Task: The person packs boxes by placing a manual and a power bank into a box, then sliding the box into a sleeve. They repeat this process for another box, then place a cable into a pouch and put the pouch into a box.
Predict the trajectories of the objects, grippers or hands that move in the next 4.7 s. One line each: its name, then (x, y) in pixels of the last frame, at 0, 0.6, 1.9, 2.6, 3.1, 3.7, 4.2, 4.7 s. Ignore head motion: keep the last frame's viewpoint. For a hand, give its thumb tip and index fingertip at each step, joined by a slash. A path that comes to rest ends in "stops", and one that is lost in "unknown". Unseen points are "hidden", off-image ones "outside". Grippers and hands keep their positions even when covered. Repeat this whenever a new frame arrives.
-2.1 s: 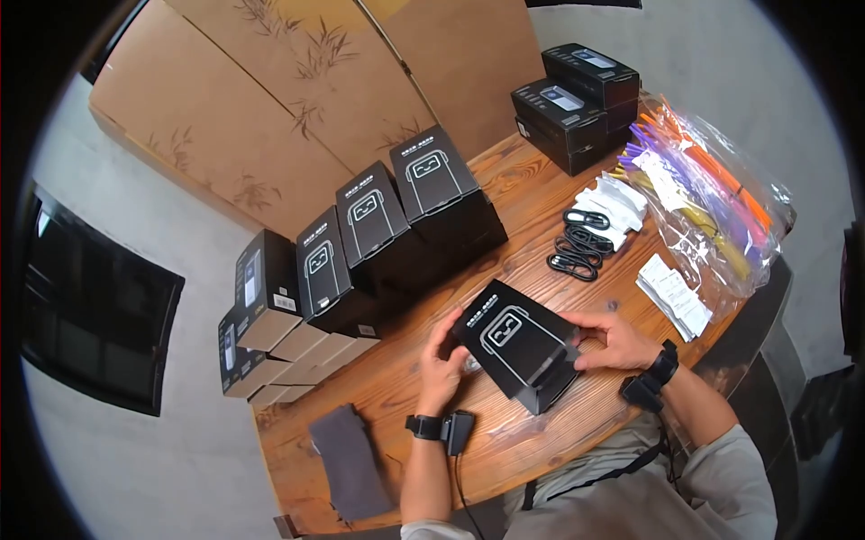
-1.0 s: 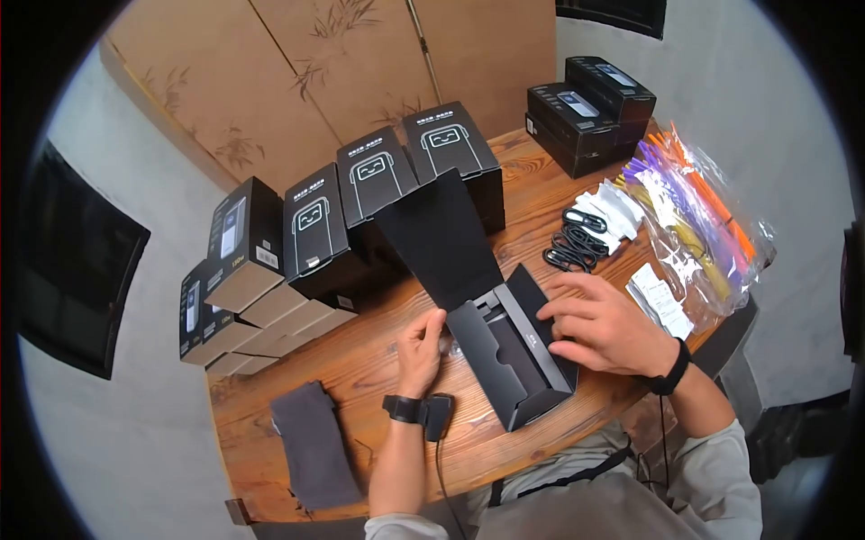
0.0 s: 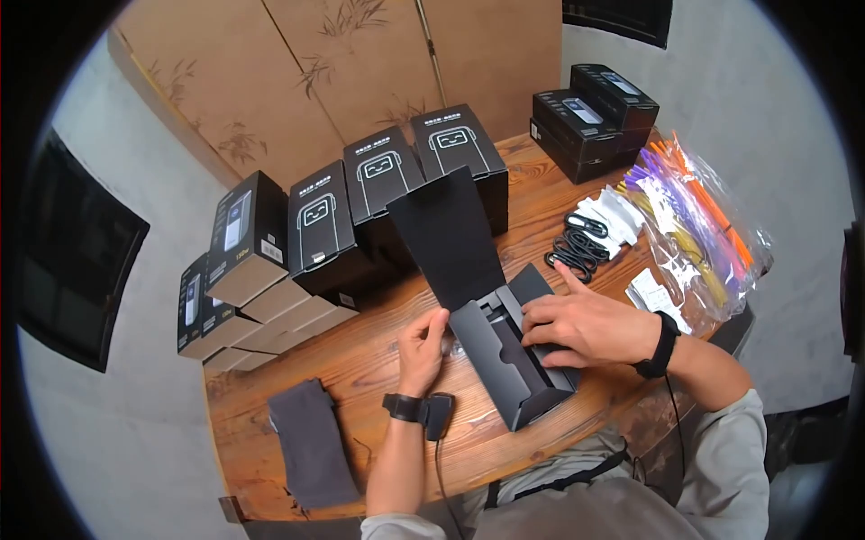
black cardboard box with robot drawing: (510, 355) (507, 354) (513, 362) (504, 369) (504, 368) (500, 370) (497, 374) (494, 375)
gray drawstring pouch: (516, 355) hidden (538, 374) (566, 306) (562, 324) stops
folded white paper manual: hidden hidden (535, 355) (535, 355) (535, 355) (535, 355) (507, 393) (503, 393)
right hand: (550, 362)/(533, 342) (535, 368)/(491, 314) (542, 387)/(541, 360) (577, 307)/(581, 296) (569, 314)/(571, 295) (518, 368)/(521, 367) (501, 376)/(499, 357) (500, 374)/(497, 363)

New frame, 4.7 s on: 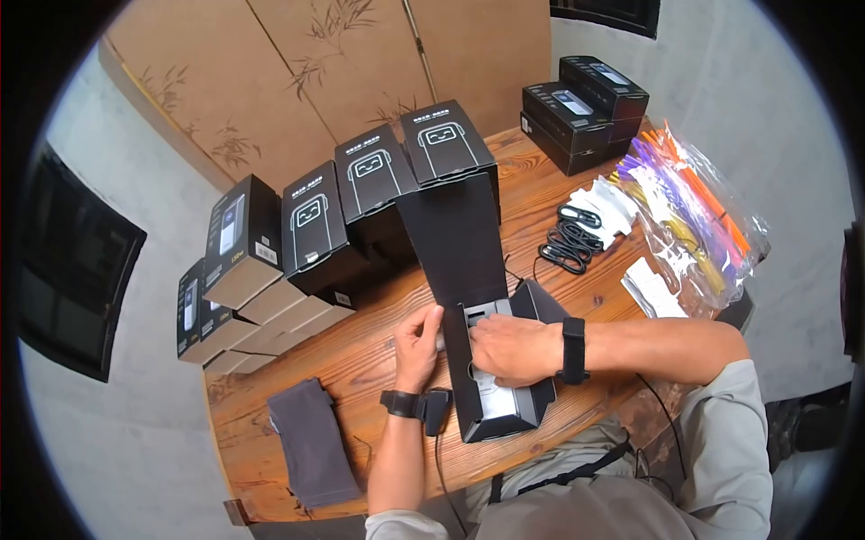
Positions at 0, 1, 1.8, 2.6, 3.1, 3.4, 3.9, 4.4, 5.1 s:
right hand: (497, 367)/(493, 357) (496, 386)/(493, 364) (487, 370)/(489, 365) stops

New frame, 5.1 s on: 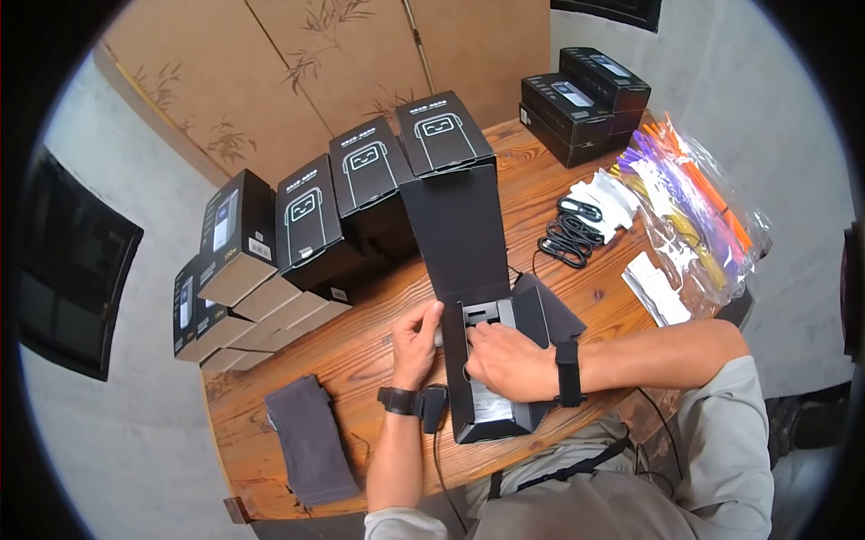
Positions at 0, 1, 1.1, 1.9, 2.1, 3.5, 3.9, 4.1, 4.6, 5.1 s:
folded white paper manual: (489, 389) (480, 376) (491, 349) (606, 332) (605, 324) (606, 319) (607, 322) (608, 322) (606, 321) (635, 297)
right hand: (486, 371)/(489, 366) (486, 363)/(491, 346) (500, 346)/(504, 328) (614, 323)/(602, 296) (613, 324)/(601, 285) (627, 327)/(618, 300) (616, 337)/(618, 286) (611, 347)/(616, 293) (617, 341)/(618, 304) (652, 303)/(646, 276)

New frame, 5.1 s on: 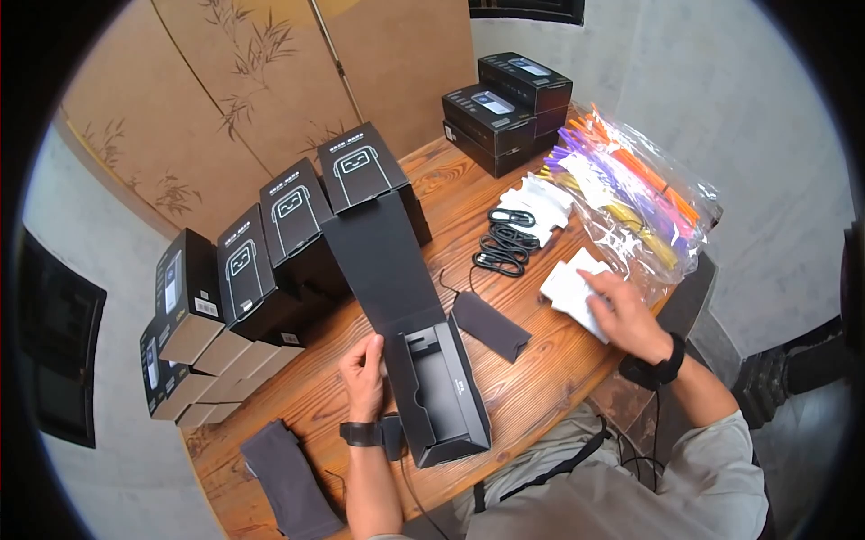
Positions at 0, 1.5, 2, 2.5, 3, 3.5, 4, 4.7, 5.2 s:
folded white paper manual: (574, 297) (592, 277) (600, 284) stops
right hand: (594, 299)/(583, 274) (598, 287)/(606, 258) (551, 323)/(550, 297) (509, 343)/(508, 315) (520, 339)/(523, 323) (522, 337)/(524, 315) (508, 362)/(501, 334) (487, 394)/(471, 358) (484, 403)/(467, 369)

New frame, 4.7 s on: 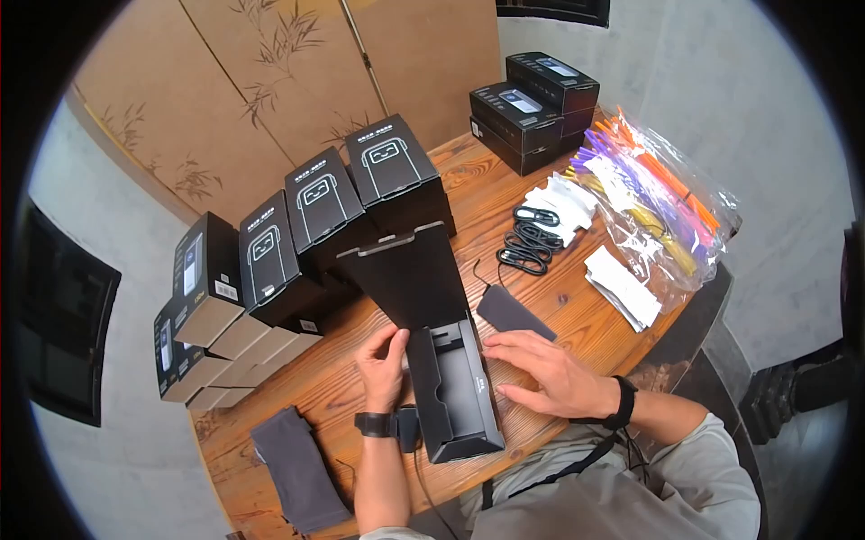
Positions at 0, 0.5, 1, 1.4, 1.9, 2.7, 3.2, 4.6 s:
black cardboard box with robot drawing: (454, 386) (455, 385) (454, 384) (454, 387) (453, 381) (453, 375) (454, 364) (456, 365)
right hand: (507, 389)/(494, 353) (503, 399)/(489, 364) (499, 422)/(485, 372) (498, 454)/(485, 378) (506, 445)/(487, 372) (512, 430)/(499, 369) (509, 414)/(502, 356) (501, 421)/(490, 358)

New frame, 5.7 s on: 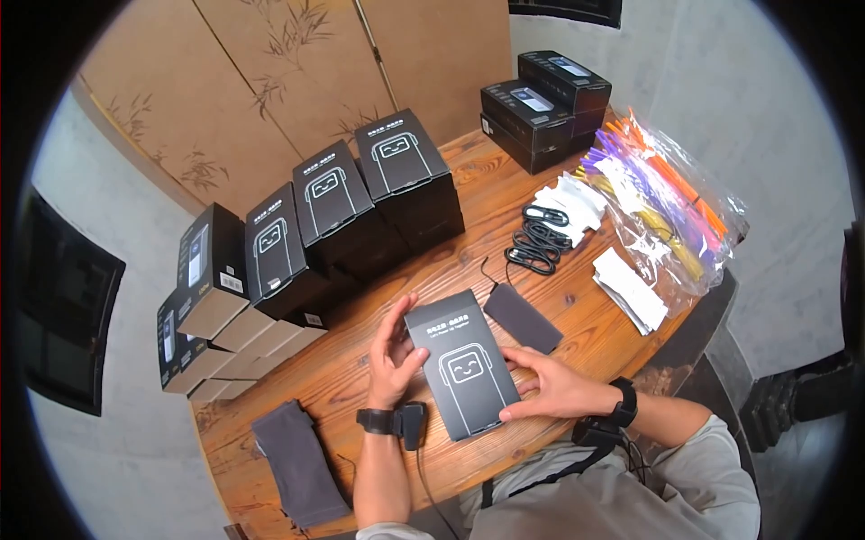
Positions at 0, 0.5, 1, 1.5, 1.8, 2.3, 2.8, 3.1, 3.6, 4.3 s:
black cardboard box with robot drawing: (462, 366) (461, 372) (485, 249) (402, 131) (392, 131) stops
gray drawstring pouch: (523, 319) (523, 319) (523, 319) (523, 319) (523, 319) (523, 319) (466, 322) (442, 329) (429, 322) (432, 317)
left hand: (427, 349)/(409, 299) (417, 348)/(408, 309) (415, 330)/(416, 314) (417, 328)/(418, 314) unknown
right hand: (504, 415)/(496, 348) (503, 403)/(498, 340) (551, 266)/(522, 221) (431, 110)/(422, 130) (406, 112)/(415, 123) (487, 229)/(491, 180) (476, 321)/(462, 319) (453, 321)/(442, 339) (453, 308)/(441, 296) (459, 295)/(447, 300)

